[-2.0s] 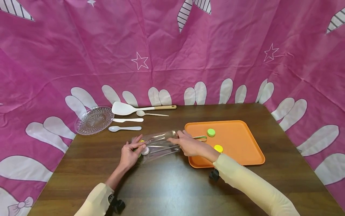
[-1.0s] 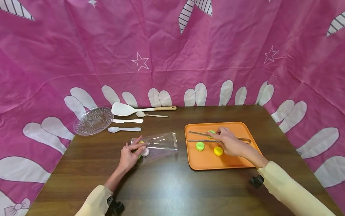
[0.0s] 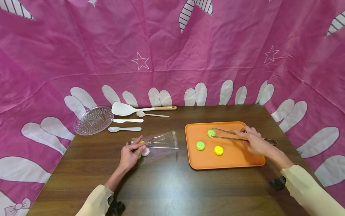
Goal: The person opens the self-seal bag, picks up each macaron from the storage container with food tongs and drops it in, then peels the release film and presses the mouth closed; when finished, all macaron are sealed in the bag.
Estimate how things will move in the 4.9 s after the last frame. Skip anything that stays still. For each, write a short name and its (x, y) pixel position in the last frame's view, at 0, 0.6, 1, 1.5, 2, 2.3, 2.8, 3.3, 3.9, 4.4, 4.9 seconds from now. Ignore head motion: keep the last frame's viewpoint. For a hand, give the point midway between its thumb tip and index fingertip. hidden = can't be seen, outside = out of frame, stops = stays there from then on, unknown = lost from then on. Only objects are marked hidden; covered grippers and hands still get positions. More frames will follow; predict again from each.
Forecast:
metal food tongs: (243, 137) (247, 138) (244, 138) (243, 139) (242, 139) (242, 138) (242, 139) (239, 139) (225, 140) (210, 140) (194, 142)
green macaron: (211, 133) (211, 133) (211, 133) (211, 133) (211, 133) (211, 134) (211, 134) (207, 134) (193, 137) (179, 140) (164, 143)
right hand: (236, 137) (240, 138) (237, 139) (236, 138) (235, 139) (235, 139) (235, 140) (232, 138) (219, 139) (204, 140) (188, 143)

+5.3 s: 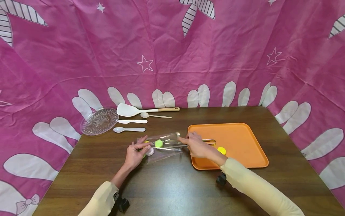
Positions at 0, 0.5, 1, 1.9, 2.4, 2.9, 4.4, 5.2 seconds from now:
metal food tongs: (187, 143) (181, 144) (183, 144) (229, 142) (251, 148) (261, 154) (257, 157) (254, 155)
right hand: (182, 144) (177, 146) (179, 145) (221, 142) (244, 147) (252, 153) (249, 157) (246, 155)

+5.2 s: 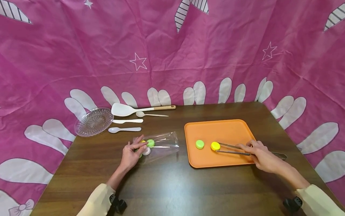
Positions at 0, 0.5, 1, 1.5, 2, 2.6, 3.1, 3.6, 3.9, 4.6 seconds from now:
metal food tongs: (251, 152) (246, 149) (236, 145) (218, 143) (202, 140) (184, 143) (177, 146) (173, 148) stops
yellow macaron: (216, 146) (211, 144) (203, 143) (187, 143) (173, 144) (156, 151) (149, 156) (145, 159) stops
right hand: (242, 152) (238, 148) (229, 145) (211, 142) (197, 141) (180, 145) (173, 148) (169, 150) stops

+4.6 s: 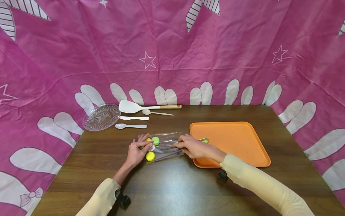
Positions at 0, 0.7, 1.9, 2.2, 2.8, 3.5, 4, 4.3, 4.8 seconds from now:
metal food tongs: (181, 147) (201, 142) (242, 146) (241, 147) (238, 147) (236, 147) (234, 146) (227, 145) (209, 143)
green macaron: (205, 142) (205, 142) (205, 142) (205, 142) (204, 144) (202, 144) (200, 144) (194, 143) (178, 144)
right hand: (176, 149) (195, 142) (235, 146) (234, 147) (231, 147) (228, 147) (227, 146) (221, 144) (204, 142)

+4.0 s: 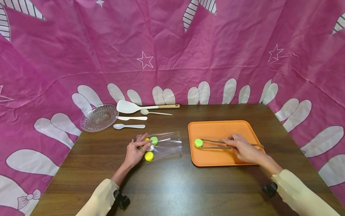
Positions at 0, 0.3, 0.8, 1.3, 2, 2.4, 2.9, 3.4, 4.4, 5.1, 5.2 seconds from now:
metal food tongs: (232, 145) (225, 143) (207, 142) (194, 142) (185, 144) (185, 144) (192, 142) (206, 141) (248, 139) (272, 144) (275, 146)
green macaron: (198, 143) (192, 142) (176, 143) (164, 147) (156, 151) stops
right hand: (225, 145) (219, 143) (203, 141) (188, 143) (180, 146) (180, 146) (186, 144) (200, 141) (243, 139) (269, 142) (271, 143)

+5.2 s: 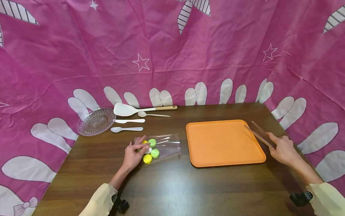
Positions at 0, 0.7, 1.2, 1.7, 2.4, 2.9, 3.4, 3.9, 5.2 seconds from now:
metal food tongs: (272, 145) (279, 151) stops
yellow macaron: (148, 159) (148, 159) (148, 159) (148, 159) (148, 159) (148, 159) (148, 159) (151, 159) (156, 162)
right hand: (268, 141) (276, 145) (274, 146) unknown

